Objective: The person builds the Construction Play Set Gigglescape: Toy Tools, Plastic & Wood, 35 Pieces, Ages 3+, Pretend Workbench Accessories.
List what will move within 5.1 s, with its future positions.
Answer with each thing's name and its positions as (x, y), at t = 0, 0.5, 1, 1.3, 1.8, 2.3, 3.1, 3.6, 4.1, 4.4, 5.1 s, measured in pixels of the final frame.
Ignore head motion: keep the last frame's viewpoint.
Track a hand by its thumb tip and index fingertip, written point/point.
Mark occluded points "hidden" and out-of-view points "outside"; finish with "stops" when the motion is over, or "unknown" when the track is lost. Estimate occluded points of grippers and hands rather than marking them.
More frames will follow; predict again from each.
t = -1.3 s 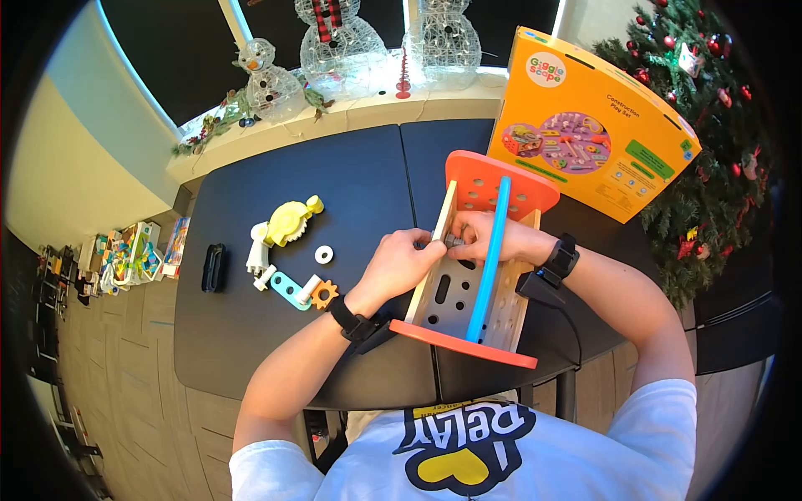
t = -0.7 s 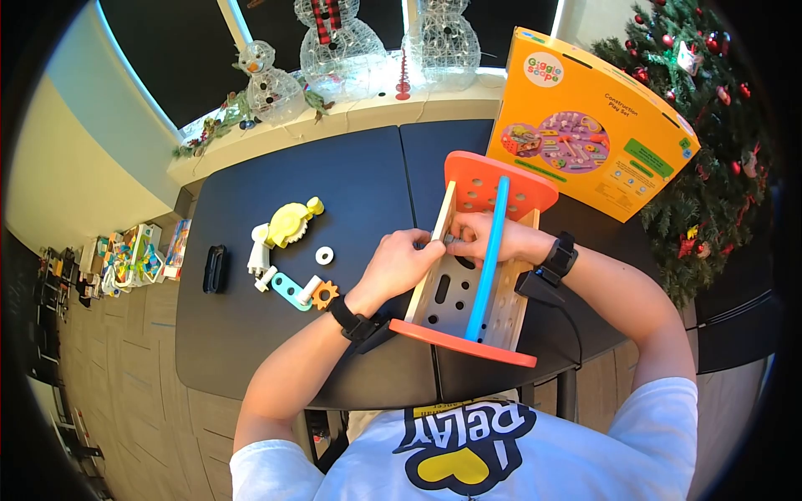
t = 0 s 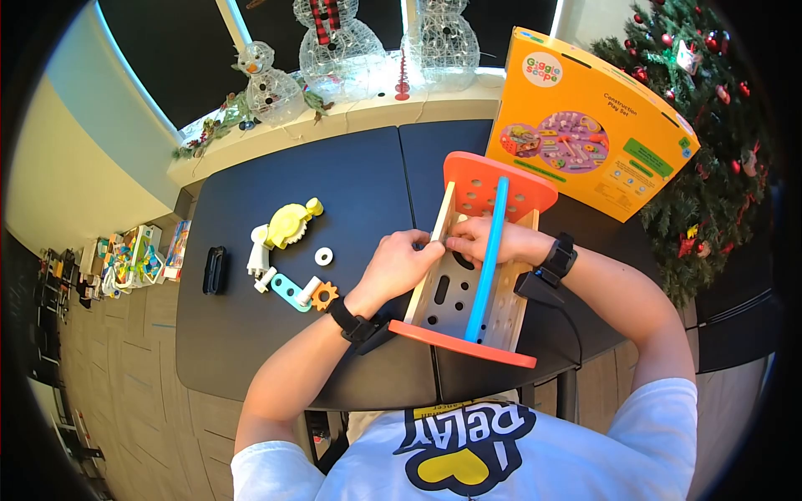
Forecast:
wooden toy toolbox with red ends: (475, 266) (475, 266) (475, 266) (479, 266) (481, 265) (449, 246) (440, 201) (444, 199) (441, 215) stops
gray toy bolt: hidden hidden (455, 244) (456, 243) (467, 239) (467, 210) (465, 155) (479, 195) (473, 244) stops
left hand: (436, 245)/(426, 242) (437, 245)/(427, 241) (413, 249)/(413, 259) (385, 281)/(392, 301) (370, 284)/(399, 299) (342, 213)/(381, 224) (342, 227)/(348, 193) (362, 266)/(349, 217) (338, 271)/(338, 259) (306, 280)/(296, 270) (317, 303)/(318, 286)
right hand: (445, 243)/(457, 248) (446, 238)/(457, 255) (513, 238)/(503, 234) (520, 184)/(516, 169) (531, 179)/(525, 196) (520, 178)/(507, 201) (538, 186)/(513, 177) (517, 249)/(523, 199) (516, 259)/(522, 218) (529, 237)/(543, 193) (435, 313)/(432, 308)

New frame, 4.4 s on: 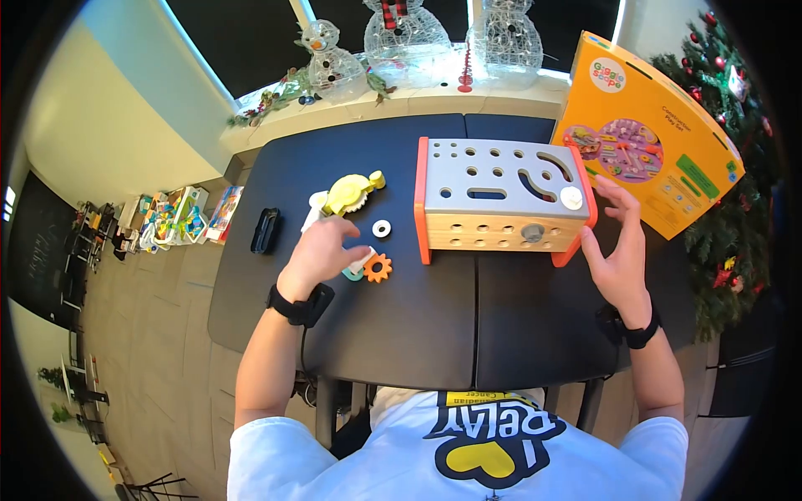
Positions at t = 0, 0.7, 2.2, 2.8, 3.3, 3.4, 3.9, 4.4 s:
orange toy gear: (377, 267) (376, 266) (463, 271) (463, 269) (474, 264) (476, 263) (486, 259) (489, 246)
white toy bolt: (362, 261) hidden (444, 284) (452, 274) (459, 263) (463, 258) (483, 241) (485, 252)
left hand: (362, 247)/(353, 237) (369, 273)/(372, 256) (466, 304)/(446, 277) (495, 316)/(465, 240) (462, 279)/(454, 234) (461, 275)/(457, 230) (471, 261)/(479, 202) (476, 269)/(496, 199)
right hand: (586, 232)/(604, 190) (490, 293)/(489, 287) (463, 285)/(456, 265) (460, 288)/(446, 256) (445, 311)/(432, 264) (445, 307)/(436, 264) (475, 272)/(472, 248) (482, 258)/(475, 239)

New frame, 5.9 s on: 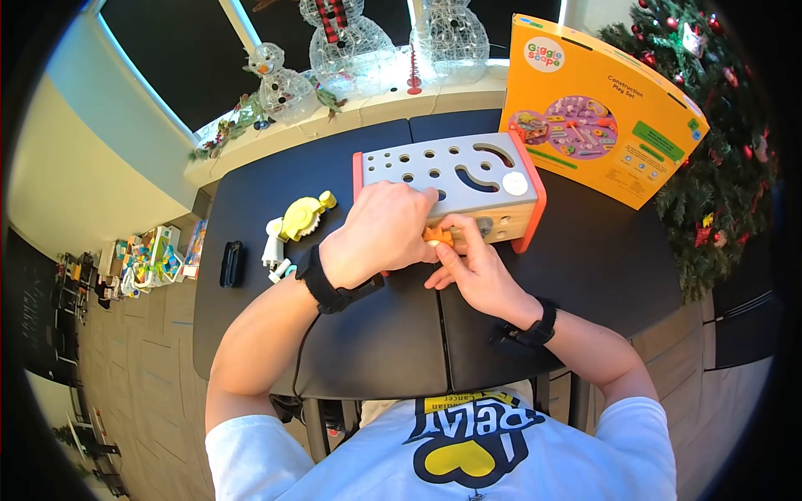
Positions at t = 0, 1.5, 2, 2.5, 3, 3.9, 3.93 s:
yellow toy circular saw: (299, 219) (296, 210) (287, 149) (351, 141) (347, 147) (322, 169) (322, 169)
left hand: (430, 250)/(416, 214) (278, 230)/(262, 222) (306, 156)/(290, 126) (362, 156)/(355, 114) (360, 162)/(354, 119) (283, 271)/(273, 262) (284, 267)/(274, 258)
right hand: (439, 245)/(439, 226) (491, 218)/(483, 171) (489, 216)/(479, 171) (487, 214)/(479, 168) (491, 212)/(479, 169) (495, 202)/(478, 162) (495, 201)/(479, 162)

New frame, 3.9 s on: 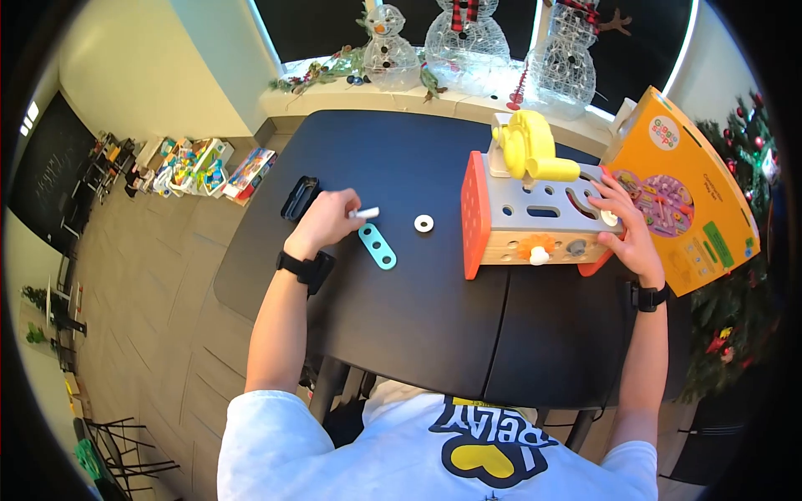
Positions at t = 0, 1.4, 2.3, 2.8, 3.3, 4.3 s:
wooden toy toolbox with red ends: (540, 218) (547, 224) (561, 216) (557, 228) (570, 230) (570, 230)
gray toy bolt: (576, 248) (576, 248) (590, 191) (571, 187) stops
orange toy gear: (538, 247) (538, 247) (547, 189) (528, 184) stops
white toy bolt: (539, 256) (539, 256) (552, 179) (530, 174) stops
white toy bolt: (365, 213) (470, 194) (481, 212) (487, 221) (469, 222) (469, 222)
yellow toy circular saw: (528, 147) (528, 147) (510, 111) (497, 140) (487, 140) (487, 140)
white toy nut: (424, 223) (424, 223) (424, 223) (424, 223) (424, 223) (514, 216)
left hand: (364, 222)/(356, 209) (469, 255)/(465, 205) (481, 195)/(472, 205) (469, 189)/(468, 220) (444, 221)/(443, 209) (517, 231)/(537, 195)
right hand: (593, 241)/(590, 201) (593, 250)/(620, 202) (625, 222)/(622, 208) (616, 221)/(613, 205) (609, 238)/(625, 209) (540, 227)/(530, 200)

